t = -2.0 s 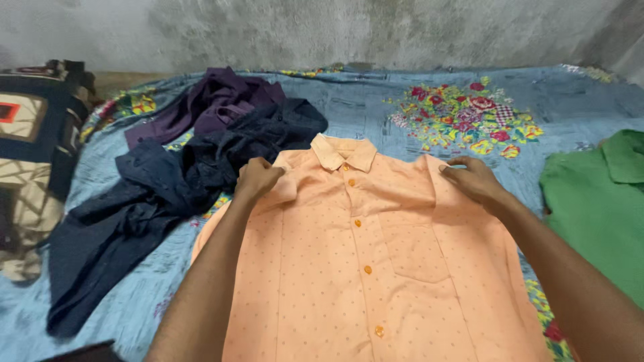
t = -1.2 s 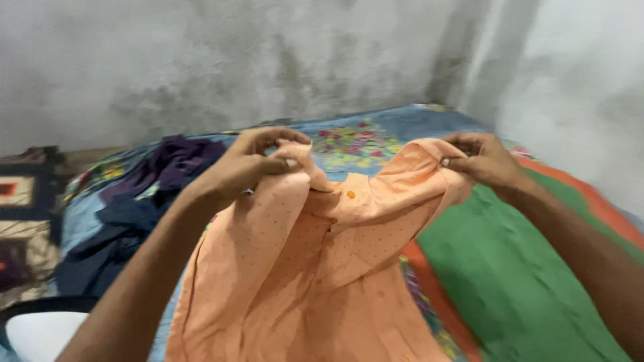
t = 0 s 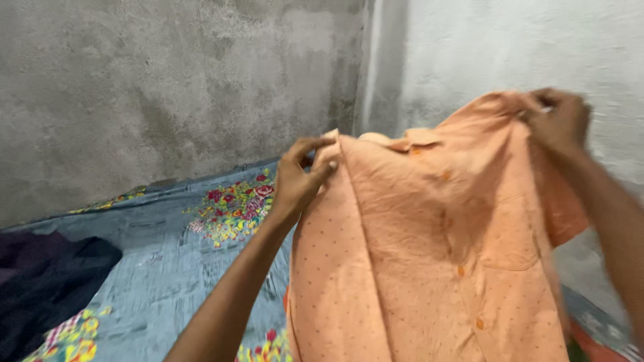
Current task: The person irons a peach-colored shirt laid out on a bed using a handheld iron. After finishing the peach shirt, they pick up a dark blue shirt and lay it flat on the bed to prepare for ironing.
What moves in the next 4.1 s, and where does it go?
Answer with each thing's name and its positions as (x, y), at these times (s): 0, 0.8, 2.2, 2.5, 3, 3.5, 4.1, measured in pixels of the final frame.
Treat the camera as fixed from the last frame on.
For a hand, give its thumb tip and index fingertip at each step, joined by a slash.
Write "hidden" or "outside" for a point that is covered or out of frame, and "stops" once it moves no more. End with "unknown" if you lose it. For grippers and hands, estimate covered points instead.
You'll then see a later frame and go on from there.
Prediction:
peach dotted button-up shirt: (453, 292) (401, 344) (401, 343) (401, 344) (402, 348) (418, 348) outside
left hand: (330, 168)/(326, 149) outside outside outside outside outside outside
right hand: (516, 108)/(527, 99) outside outside outside outside outside outside

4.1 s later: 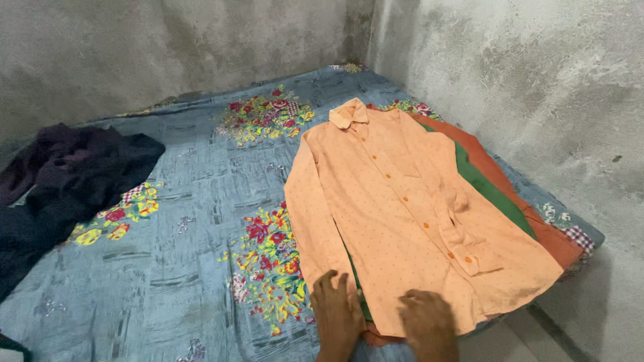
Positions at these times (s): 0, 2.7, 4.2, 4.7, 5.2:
peach dotted button-up shirt: (408, 216) (413, 208) (398, 200) (405, 198) (401, 204)
left hand: (355, 294)/(344, 274) (313, 164)/(316, 159) (445, 250)/(441, 232) stops

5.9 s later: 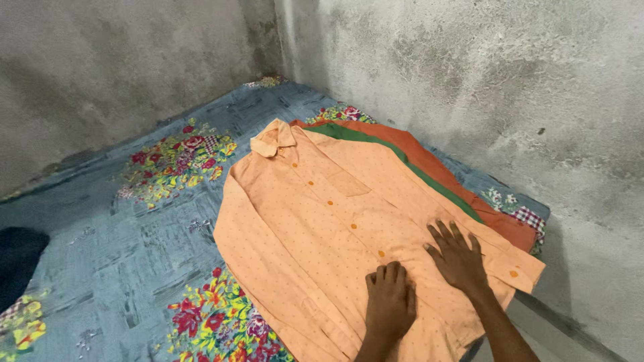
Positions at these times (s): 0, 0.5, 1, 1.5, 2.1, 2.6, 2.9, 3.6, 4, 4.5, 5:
dark blue speckled shirt: (18, 256) (18, 256) (18, 256) (18, 256) outside outside outside outside outside outside outside
left hand: (413, 291)/(405, 272) (370, 321)/(356, 288) outside outside outside outside outside outside outside outside outside
right hand: (428, 248)/(432, 224) (428, 243)/(431, 223) outside outside outside outside/(186, 344) outside/(165, 338) (227, 315)/(225, 293) (218, 354)/(235, 318) outside outside

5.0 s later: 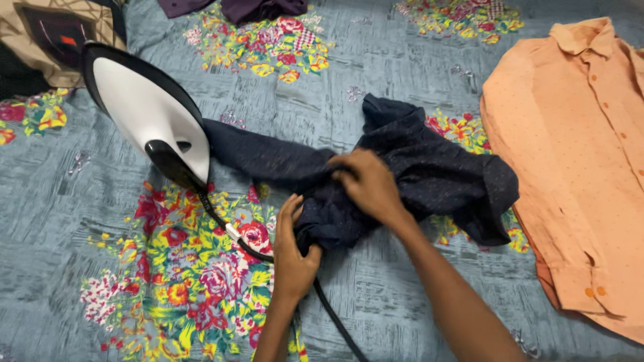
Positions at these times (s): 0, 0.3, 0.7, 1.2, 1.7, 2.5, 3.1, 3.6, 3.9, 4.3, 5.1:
dark blue speckled shirt: (387, 176) (416, 163) (459, 161) (427, 177) (388, 227) (388, 179) (372, 108) (371, 115) (368, 106) (361, 111) (370, 117)
left hand: (316, 242)/(298, 198) (317, 252)/(314, 200) (382, 226)/(369, 186) (302, 114)/(306, 95) (288, 166)/(278, 145) (318, 95)/(319, 92) (367, 133)/(355, 110) (349, 154)/(338, 140) (345, 150)/(336, 137) (315, 139)/(303, 128) outside
right hand: (339, 175)/(336, 162) (462, 116)/(464, 102) (566, 149)/(552, 122) (503, 234)/(483, 217) (427, 168)/(432, 140) (453, 119)/(453, 115) (442, 130)/(453, 106) (468, 176)/(466, 169) (562, 59)/(548, 52) (425, 97)/(422, 85) (388, 144)/(391, 135)

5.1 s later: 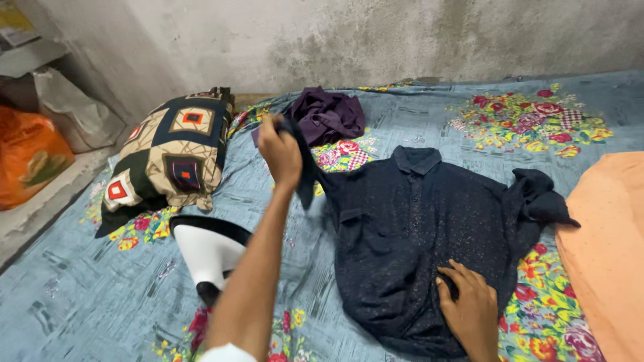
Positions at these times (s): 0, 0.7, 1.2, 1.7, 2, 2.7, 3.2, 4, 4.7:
dark blue speckled shirt: (418, 251) (426, 246) (399, 271) (410, 270) (403, 276) (411, 271) (406, 285) (399, 301) (402, 299)
left hand: (283, 132)/(283, 122) (385, 272)/(371, 253) outside (344, 345)/(333, 308) (337, 352)/(342, 320) (320, 348)/(325, 321) outside outside (304, 356)/(297, 340)
right hand: (440, 280)/(444, 268) (428, 290)/(434, 270) outside/(436, 343) (494, 320)/(498, 308) outside/(401, 359) (445, 361)/(467, 338) (446, 357)/(484, 332) outside outside

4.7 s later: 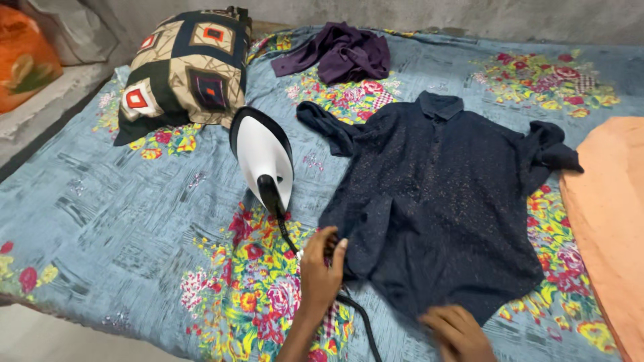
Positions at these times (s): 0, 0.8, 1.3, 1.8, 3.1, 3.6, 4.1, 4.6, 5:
dark blue speckled shirt: (433, 201) (433, 189) (430, 149) (427, 179) (435, 186) (434, 189) (439, 193) stops
left hand: (344, 242)/(336, 231) (398, 116)/(392, 104) (392, 70)/(385, 36) (359, 222)/(342, 203) (395, 253)/(385, 229) (316, 241)/(317, 234) (326, 266)/(326, 251) (433, 333)/(434, 308) (438, 336)/(432, 319)
right hand: (436, 335)/(425, 316) (511, 146)/(521, 128) (502, 88)/(522, 58) (495, 275)/(516, 250) (522, 304)/(530, 284) (566, 317)/(581, 310) (568, 339)/(572, 323) (459, 326)/(453, 310) (445, 323)/(440, 310)

